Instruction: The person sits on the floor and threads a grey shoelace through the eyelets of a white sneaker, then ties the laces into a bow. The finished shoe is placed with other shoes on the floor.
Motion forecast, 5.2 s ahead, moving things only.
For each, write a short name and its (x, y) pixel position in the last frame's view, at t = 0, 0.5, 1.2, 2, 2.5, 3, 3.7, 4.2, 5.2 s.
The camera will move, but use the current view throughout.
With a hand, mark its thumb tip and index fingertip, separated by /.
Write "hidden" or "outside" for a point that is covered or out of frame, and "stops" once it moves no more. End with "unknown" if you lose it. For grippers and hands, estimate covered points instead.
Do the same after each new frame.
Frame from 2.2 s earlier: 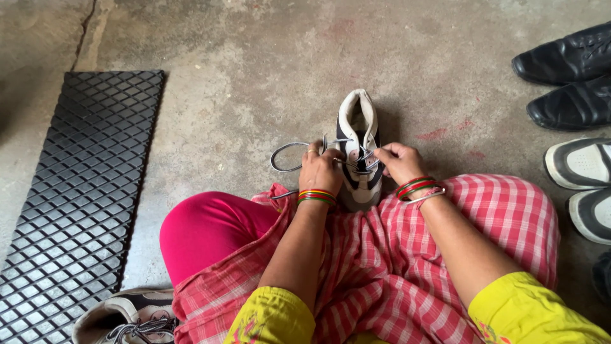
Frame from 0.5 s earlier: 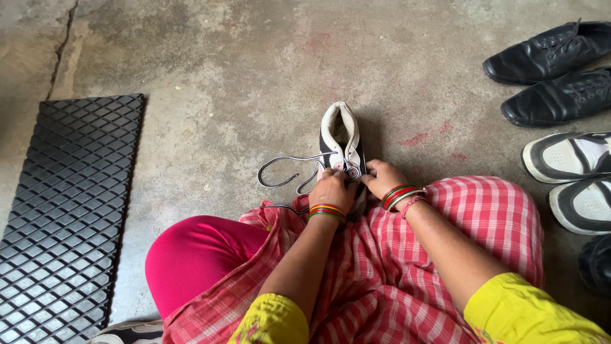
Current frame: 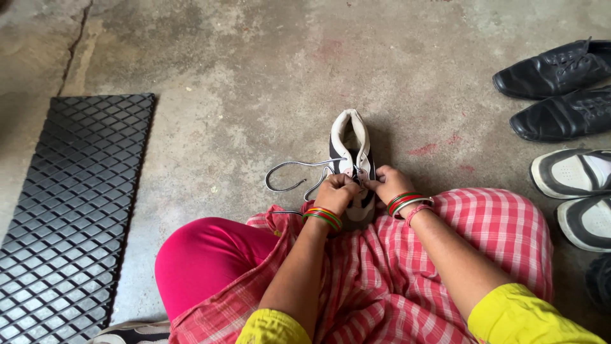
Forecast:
grey shoelace: (327, 172) (333, 172) (331, 170) (342, 176) (329, 171) (322, 178) (315, 186) (327, 188) (319, 176)
left hand: (358, 185)/(360, 192) (348, 195)/(346, 186) (343, 188)/(337, 182) (349, 171)/(342, 166) (327, 209)/(330, 204) (290, 161)/(282, 154) (250, 182)/(245, 177) (330, 163)/(324, 154) (332, 185)/(324, 181)

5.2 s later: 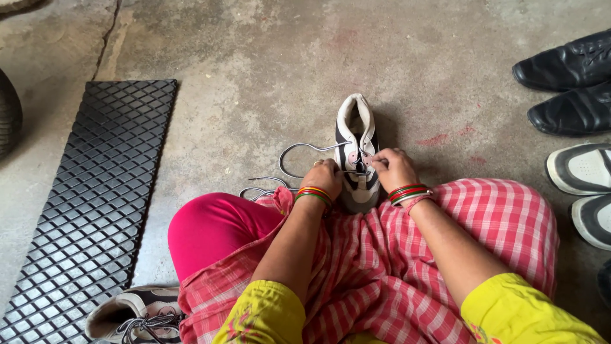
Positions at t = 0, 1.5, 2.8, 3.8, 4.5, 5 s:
grey shoelace: (329, 161) (323, 162) (330, 158) (327, 163) (363, 151) (328, 176)
left hand: (342, 170)/(335, 166) (360, 179)/(359, 175) (345, 176)/(339, 166) (380, 186)/(381, 184) (354, 144)/(355, 138) (298, 133)/(297, 134)
right hand: (374, 162)/(376, 158) (375, 179)/(384, 160) (374, 175)/(380, 165) (370, 177)/(380, 176) (406, 140)/(402, 143) (366, 217)/(355, 217)

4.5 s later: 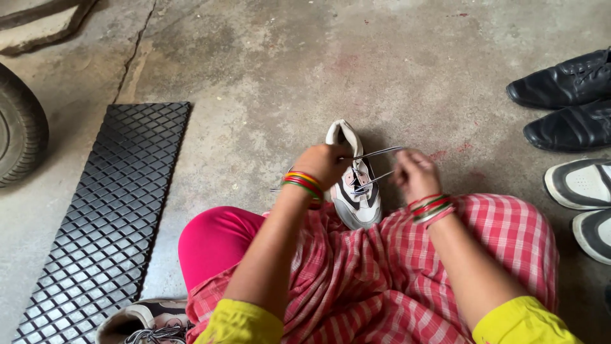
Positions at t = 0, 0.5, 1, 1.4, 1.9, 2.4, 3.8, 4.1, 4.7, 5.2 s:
grey shoelace: (358, 167) (325, 191) (351, 188) (345, 172) (317, 186) (326, 177) (329, 175) (333, 175) (322, 184) (339, 186)
left hand: (349, 161)/(350, 155) (296, 151)/(295, 152) (342, 172)/(339, 172) (299, 140)/(300, 139) (174, 77)/(182, 68) (369, 204)/(365, 199) (353, 188)/(352, 174) (360, 175)/(361, 169) (252, 82)/(264, 73) (343, 155)/(345, 159)
right hand: (399, 155)/(396, 159) (363, 231)/(353, 231) (382, 169)/(376, 169) (384, 167)/(378, 168) (379, 175)/(377, 172) (367, 187)/(378, 175) (364, 175)/(361, 174) (364, 178)/(359, 176) (366, 176)/(362, 173) (384, 166)/(385, 159)

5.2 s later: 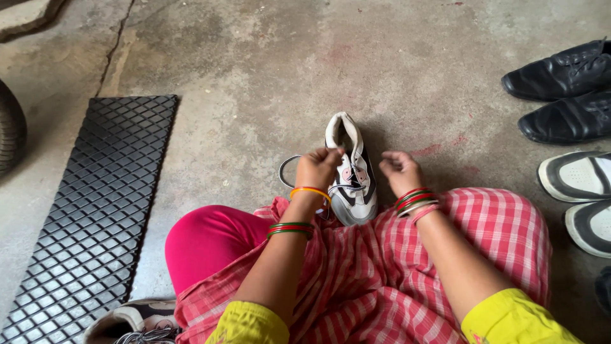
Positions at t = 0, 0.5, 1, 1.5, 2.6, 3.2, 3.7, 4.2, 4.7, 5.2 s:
grey shoelace: (336, 182) (328, 169) (324, 167) (323, 166) (342, 167) (354, 166) (350, 165) (370, 166) (373, 158) (358, 153)
left hand: (341, 150)/(342, 155) (352, 176)/(353, 172) (357, 179)/(355, 175) (365, 181)/(360, 174) (354, 171)/(354, 167) (362, 187)/(353, 165) (358, 183)/(355, 166) (354, 168)/(352, 150) (374, 170)/(372, 170) (353, 146)/(361, 145)
right hand: (382, 162)/(383, 154) (366, 174)/(379, 160) (372, 174)/(376, 166) (378, 171)/(378, 171) (401, 146)/(402, 145) (385, 136)/(388, 126) (378, 170)/(375, 165) (395, 148)/(397, 150) (429, 131)/(417, 135) (376, 169)/(374, 165)

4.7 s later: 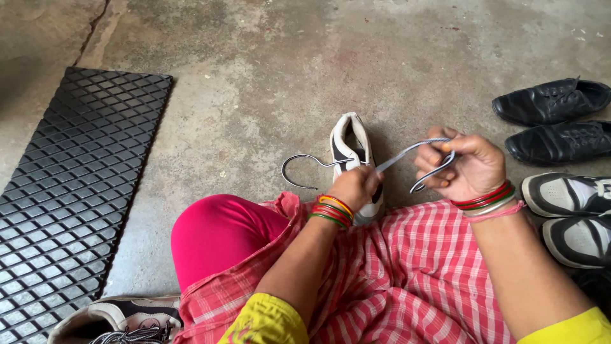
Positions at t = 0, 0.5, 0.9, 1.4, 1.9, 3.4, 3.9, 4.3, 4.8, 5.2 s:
grey shoelace: (387, 164) (366, 158) (375, 175) (376, 181) (371, 177) (356, 172) (355, 171) (350, 170) (325, 152) (337, 168)
left hand: (382, 177)/(378, 177) (367, 151)/(373, 151) (357, 209)/(353, 158) (340, 185)/(336, 164) (351, 174)/(360, 148) (345, 167)/(343, 160) (354, 179)/(349, 176) (353, 175)/(347, 174) (228, 102)/(237, 100) (338, 142)/(337, 139)
right hand: (455, 144)/(442, 146) (379, 176)/(376, 172) (402, 160)/(396, 164) (429, 164)/(452, 135) (393, 165)/(382, 156) (369, 176)/(366, 179) (366, 179)/(363, 176) (367, 178)/(364, 164) (359, 185)/(356, 163) (358, 185)/(357, 161)

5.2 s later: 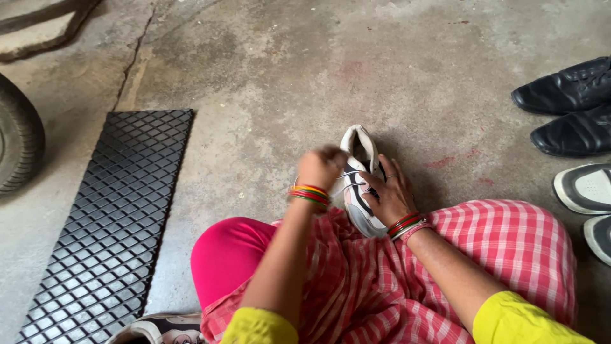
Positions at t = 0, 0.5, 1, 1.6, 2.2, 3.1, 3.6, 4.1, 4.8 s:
grey shoelace: (341, 181) (338, 179) (324, 172) (340, 181) (338, 179) (329, 185) stops
left hand: (339, 156)/(338, 152) (360, 184)/(354, 178) (282, 139)/(282, 139) (322, 164)/(322, 155) (352, 169)/(351, 165) (365, 172)/(365, 167) stops
right hand: (366, 196)/(362, 172) (369, 197)/(357, 173) (363, 198)/(357, 173) (396, 171)/(396, 159) (367, 174)/(363, 161) (385, 160)/(375, 165) (385, 162)/(375, 166) (385, 161)/(376, 166) (380, 170)/(380, 165)

